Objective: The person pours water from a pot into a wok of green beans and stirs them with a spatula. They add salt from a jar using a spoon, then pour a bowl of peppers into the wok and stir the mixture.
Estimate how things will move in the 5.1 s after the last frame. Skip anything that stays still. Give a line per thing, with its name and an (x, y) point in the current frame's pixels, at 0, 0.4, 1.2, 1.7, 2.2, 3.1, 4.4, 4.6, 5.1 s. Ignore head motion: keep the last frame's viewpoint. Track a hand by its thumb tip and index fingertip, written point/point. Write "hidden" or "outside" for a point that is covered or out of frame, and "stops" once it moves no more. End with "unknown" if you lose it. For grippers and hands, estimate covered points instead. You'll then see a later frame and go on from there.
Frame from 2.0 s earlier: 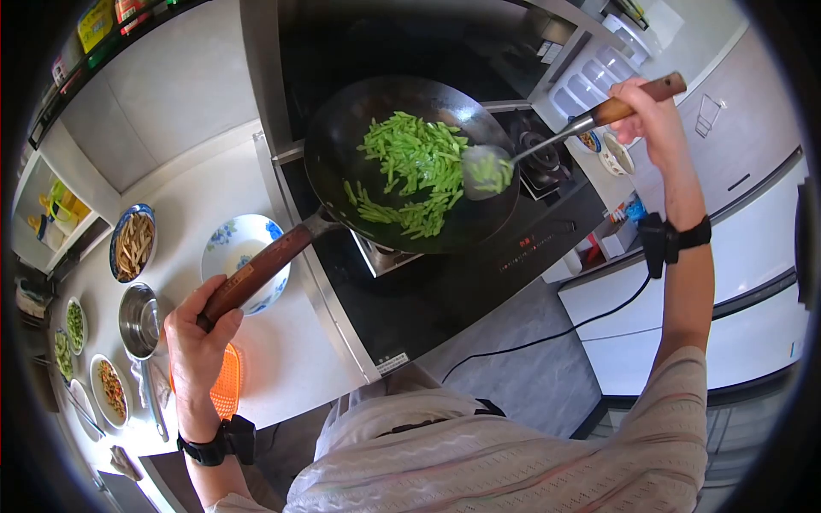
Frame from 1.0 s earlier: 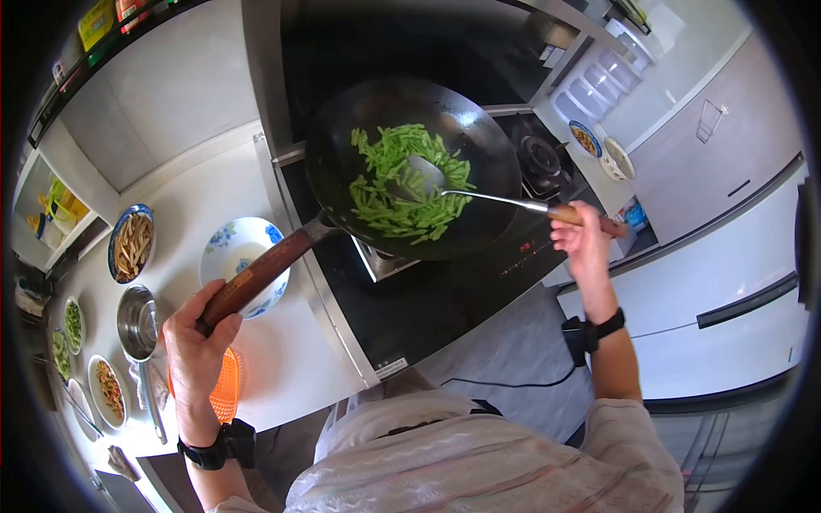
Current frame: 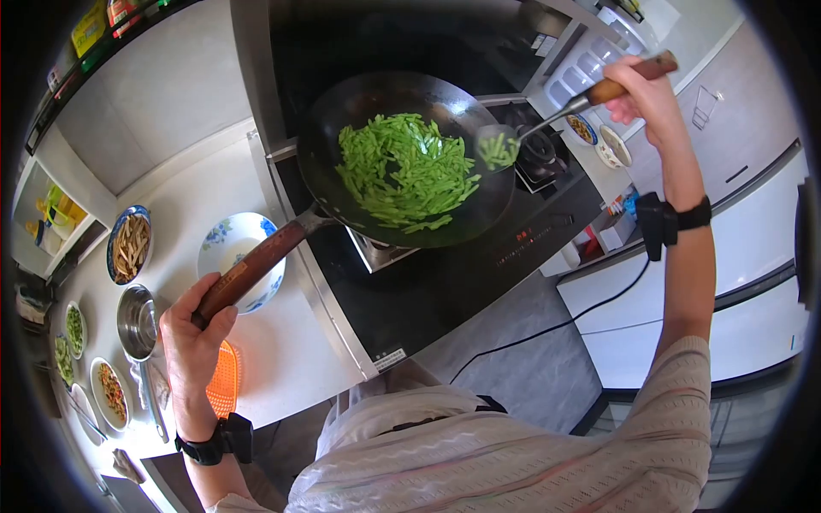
metal spatula with wooden handle: (567, 109) (505, 92) (525, 184) (520, 146) (497, 124) (498, 113) (472, 161) (484, 173) (510, 146)
right hand: (608, 68)/(609, 77) (548, 76)/(543, 76) (591, 174)/(580, 182) (583, 120)/(575, 129) (555, 68)/(549, 87) (580, 87)/(567, 84) (544, 155)/(533, 163) (552, 169)/(545, 175) (562, 96)/(560, 110)

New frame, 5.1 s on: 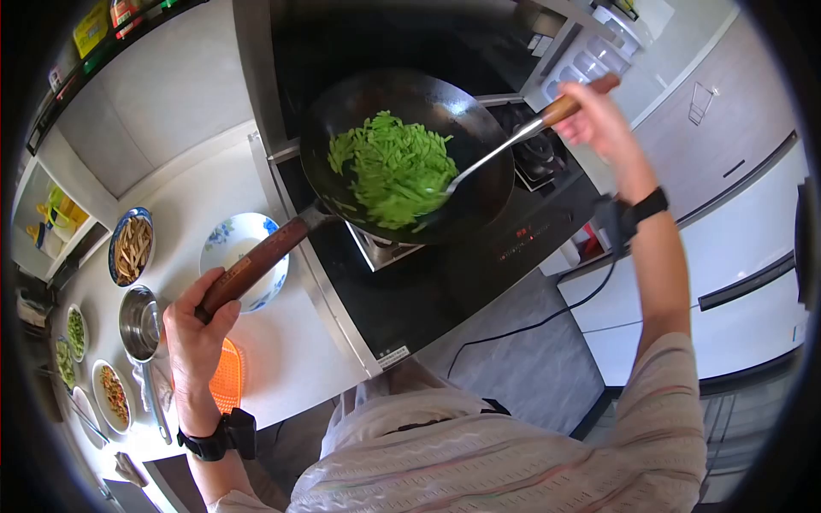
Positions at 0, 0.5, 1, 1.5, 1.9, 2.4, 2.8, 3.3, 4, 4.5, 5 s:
metal spatula with wooden handle: (508, 142) (488, 115) (494, 104) (473, 99) (514, 141) (507, 107) (480, 104) (517, 146) (511, 102) (501, 191) (505, 158)
right hand: (558, 93)/(557, 107) (540, 80)/(534, 87) (558, 89)/(547, 80) (523, 112)/(517, 101) (602, 153)/(588, 134) (593, 63)/(576, 53) (543, 51)/(531, 50) (587, 123)/(577, 129) (559, 87)/(555, 87) (575, 188)/(567, 193) (572, 146)/(567, 150)

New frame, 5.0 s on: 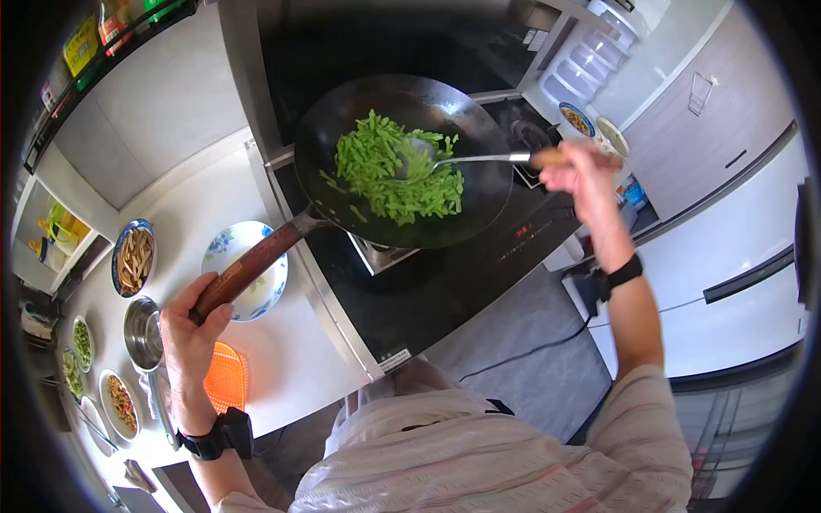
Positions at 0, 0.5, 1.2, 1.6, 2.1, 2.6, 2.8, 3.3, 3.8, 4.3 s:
metal spatula with wooden handle: (500, 158) (491, 129) (452, 97) (497, 192) (496, 163) (497, 121) (511, 101) (451, 110) (481, 176) (508, 175)
right hand: (568, 143)/(563, 147) (551, 85)/(545, 96) (513, 85)/(507, 82) (579, 177)/(572, 176) (565, 149)/(559, 155) (558, 82)/(551, 87) (556, 61)/(556, 65) (513, 98)/(505, 92) (555, 177)/(548, 183) (582, 164)/(573, 168)

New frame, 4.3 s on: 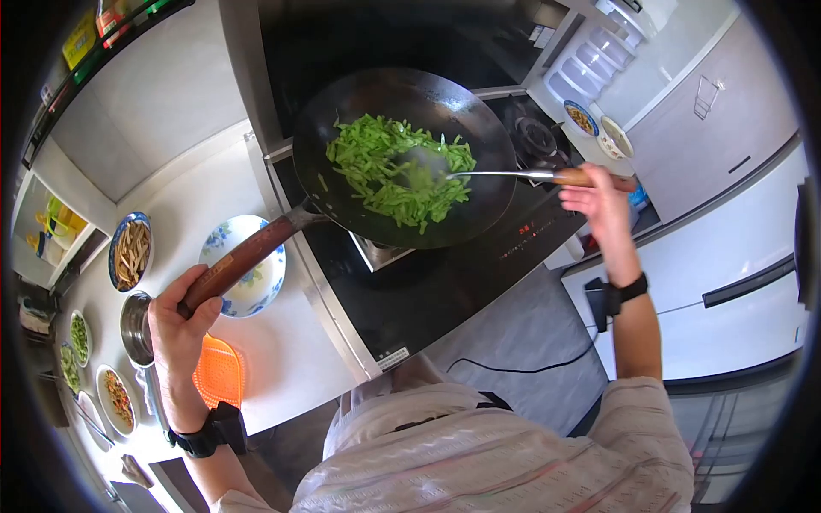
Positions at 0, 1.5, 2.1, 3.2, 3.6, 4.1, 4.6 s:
metal spatula with wooden handle: (513, 173) (510, 101) (486, 118) (505, 133) (515, 134) (504, 121) (506, 121)
right hand: (589, 164)/(579, 168) (555, 60)/(553, 64) (581, 111)/(571, 99) (583, 111)/(568, 91) (594, 104)/(575, 88) (566, 87)/(559, 89) (595, 110)/(586, 106)

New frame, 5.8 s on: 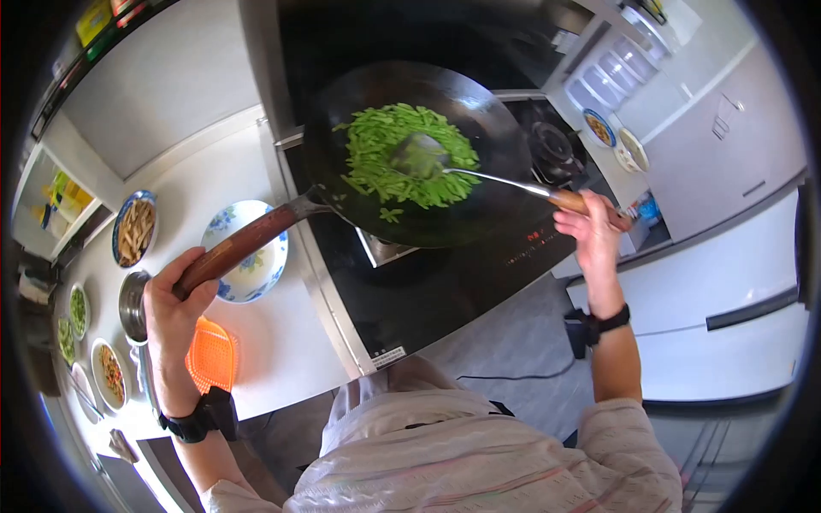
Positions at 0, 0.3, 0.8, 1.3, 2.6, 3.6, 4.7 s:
metal spatula with wooden handle: (513, 183) (505, 176) (500, 168) (528, 161) (577, 126) (568, 128) (588, 148)
white bowl of chopped peppers: (109, 374) (109, 374) (109, 374) (106, 388) (403, 118) (402, 99) (373, 91)
left hand: (212, 284)/(200, 249) (174, 314)/(156, 284) (116, 401)/(124, 398) (121, 418)/(114, 406) (374, 89)/(365, 116) (381, 72)/(359, 94) (334, 85)/(329, 105)
right hand: (590, 192)/(583, 194) (591, 186)/(582, 184) (604, 188)/(589, 180) (612, 176)/(605, 168) (631, 171)/(632, 162) (624, 164)/(622, 155) (650, 183)/(648, 174)

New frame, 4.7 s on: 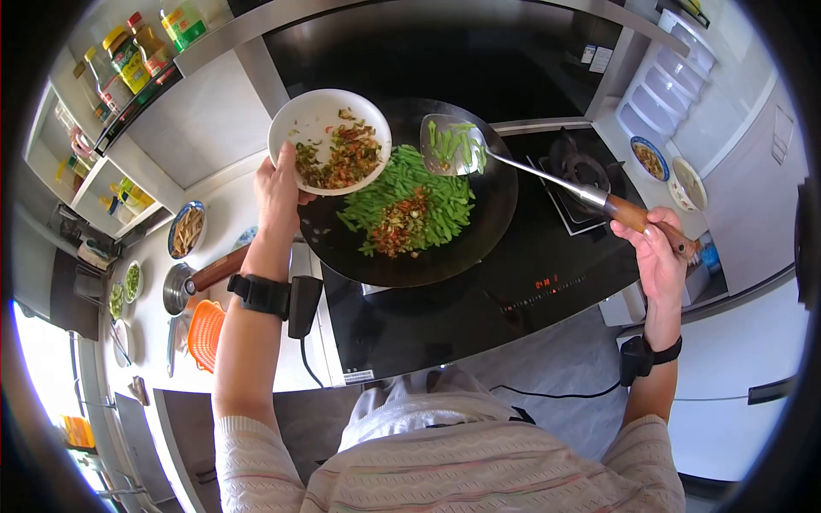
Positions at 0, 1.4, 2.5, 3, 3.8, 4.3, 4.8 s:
metal spatula with wooden handle: (564, 185) (472, 170) (428, 169) (490, 224) (468, 151) (438, 128) (440, 250)
white bowl of chopped peppers: (330, 142) (149, 356) (144, 344) stops
left hand: (289, 143)/(300, 155) (163, 380)/(148, 371) (208, 283)/(205, 259) (212, 280)/(210, 261) stops
right hand: (652, 228)/(651, 216) (549, 134)/(554, 130) (522, 136)/(517, 133) (574, 228)/(576, 225) (542, 86)/(549, 97) (496, 97)/(501, 96) (545, 266)/(541, 260)

